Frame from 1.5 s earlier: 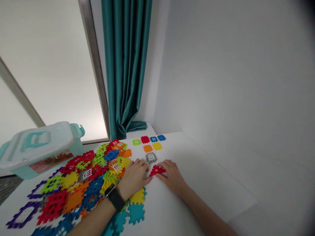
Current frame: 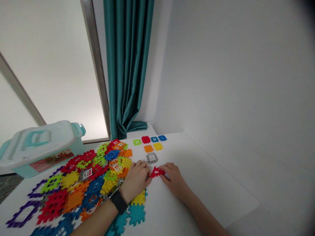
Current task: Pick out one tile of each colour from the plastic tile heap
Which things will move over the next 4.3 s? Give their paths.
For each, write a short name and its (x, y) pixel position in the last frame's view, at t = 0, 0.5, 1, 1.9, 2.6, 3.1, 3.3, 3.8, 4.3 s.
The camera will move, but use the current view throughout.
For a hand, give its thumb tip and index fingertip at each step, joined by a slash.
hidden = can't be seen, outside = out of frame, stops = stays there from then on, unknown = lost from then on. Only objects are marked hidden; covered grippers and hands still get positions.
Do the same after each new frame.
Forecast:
yellow square tile: (139, 197) (139, 197) (138, 194) (133, 182) (124, 169) stops
left hand: (150, 177)/(149, 178) (146, 175)/(144, 174) (135, 195)/(136, 190) (126, 192)/(128, 179) (119, 178)/(118, 167) (121, 180)/(122, 165) stops
right hand: (161, 175)/(157, 171) (165, 174)/(160, 169) (146, 199)/(141, 194) (144, 190)/(136, 182) (131, 173)/(128, 160) (131, 171)/(128, 163) (131, 172)/(129, 162) (132, 175)/(126, 162) (133, 175)/(128, 164)

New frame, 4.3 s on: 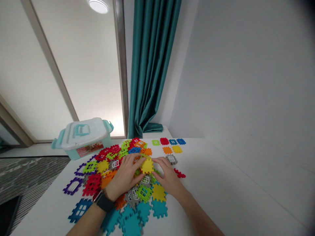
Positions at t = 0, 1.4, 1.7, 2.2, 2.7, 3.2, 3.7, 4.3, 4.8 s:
yellow square tile: (147, 166) (148, 164) (146, 165) (147, 170) (149, 164) (148, 164) (148, 166) (148, 165) (155, 164)
left hand: (143, 173)/(147, 160) (141, 169)/(142, 166) (138, 164)/(140, 165) (139, 166)/(142, 165) (143, 170)/(143, 165) (141, 167)/(142, 164) (140, 167)/(143, 162) (144, 174)/(145, 162) (151, 172)/(150, 161)
right hand: (154, 172)/(151, 161) (153, 173)/(150, 165) (154, 172)/(149, 168) (153, 176)/(146, 169) (154, 171)/(151, 162) (153, 172)/(149, 163) (154, 172)/(149, 164) (154, 172)/(149, 167) (158, 171)/(156, 166)

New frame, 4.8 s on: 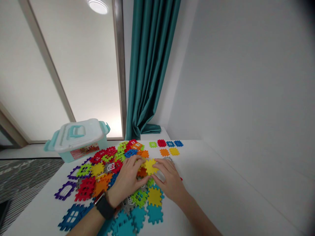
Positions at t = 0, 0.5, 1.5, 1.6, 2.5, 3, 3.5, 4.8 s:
yellow square tile: (151, 167) (170, 158) (174, 151) stops
left hand: (147, 176)/(146, 164) (158, 167)/(159, 158) (161, 168)/(162, 164) (161, 168)/(162, 164) (160, 169)/(162, 163) (156, 163)/(156, 160) (134, 169)/(136, 168) (129, 180)/(132, 177)
right hand: (154, 174)/(152, 169) (174, 164)/(172, 158) (177, 155)/(175, 150) (177, 155)/(175, 150) (177, 156)/(175, 151) (171, 158)/(166, 155) (148, 169)/(145, 170) (142, 184)/(143, 182)

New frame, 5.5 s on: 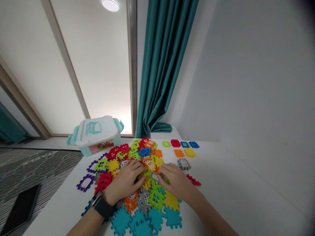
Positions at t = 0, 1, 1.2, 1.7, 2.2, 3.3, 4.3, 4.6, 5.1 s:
grey tile with white window: (156, 177) (150, 171) (150, 171) (149, 172) (150, 169) (150, 167) stops
left hand: (145, 178)/(148, 175) (148, 177)/(148, 175) (148, 181)/(149, 166) (145, 180)/(147, 167) (145, 175)/(146, 163) (146, 174)/(146, 160) (146, 173)/(146, 170) (145, 168)/(144, 173) (145, 168)/(145, 169)
right hand: (160, 175)/(160, 179) (155, 176)/(153, 171) (157, 177)/(154, 170) (155, 178)/(152, 169) (156, 178)/(154, 166) (157, 174)/(153, 171) (160, 171)/(159, 172) (158, 167)/(160, 173) (157, 167)/(158, 173)

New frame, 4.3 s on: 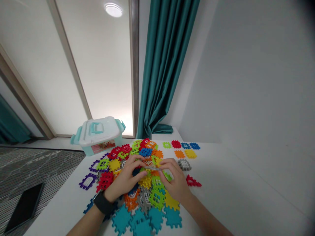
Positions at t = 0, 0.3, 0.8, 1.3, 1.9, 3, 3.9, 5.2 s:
grey tile with white window: (152, 167) (152, 166) (151, 165) (152, 171) (151, 171) (153, 169) (186, 163) (184, 164)
left hand: (146, 172)/(147, 170) (146, 167)/(145, 173) (145, 168)/(146, 169) (146, 172)/(149, 173) (148, 180)/(149, 164) (151, 177)/(149, 164) (183, 170)/(182, 159) (181, 167)/(179, 163)
right hand: (161, 171)/(159, 172) (159, 167)/(160, 173) (157, 167)/(159, 173) (154, 175)/(153, 170) (154, 179)/(155, 172) (158, 175)/(154, 169) (193, 169)/(189, 162) (189, 170)/(186, 164)

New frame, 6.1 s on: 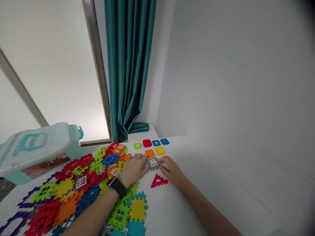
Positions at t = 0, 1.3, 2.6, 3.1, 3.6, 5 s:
orange square tile: hidden hidden (122, 179) (125, 180) (124, 178) (111, 171)
left hand: (149, 168)/(148, 163) (141, 168)/(142, 161) (110, 181)/(114, 179) (114, 186)/(118, 185) (112, 180)/(114, 183) (108, 179)/(105, 169)
right hand: (162, 167)/(158, 164) (157, 169)/(152, 169) (129, 182)/(126, 184) (129, 180)/(124, 183) (131, 176)/(128, 177) (133, 174)/(130, 171)

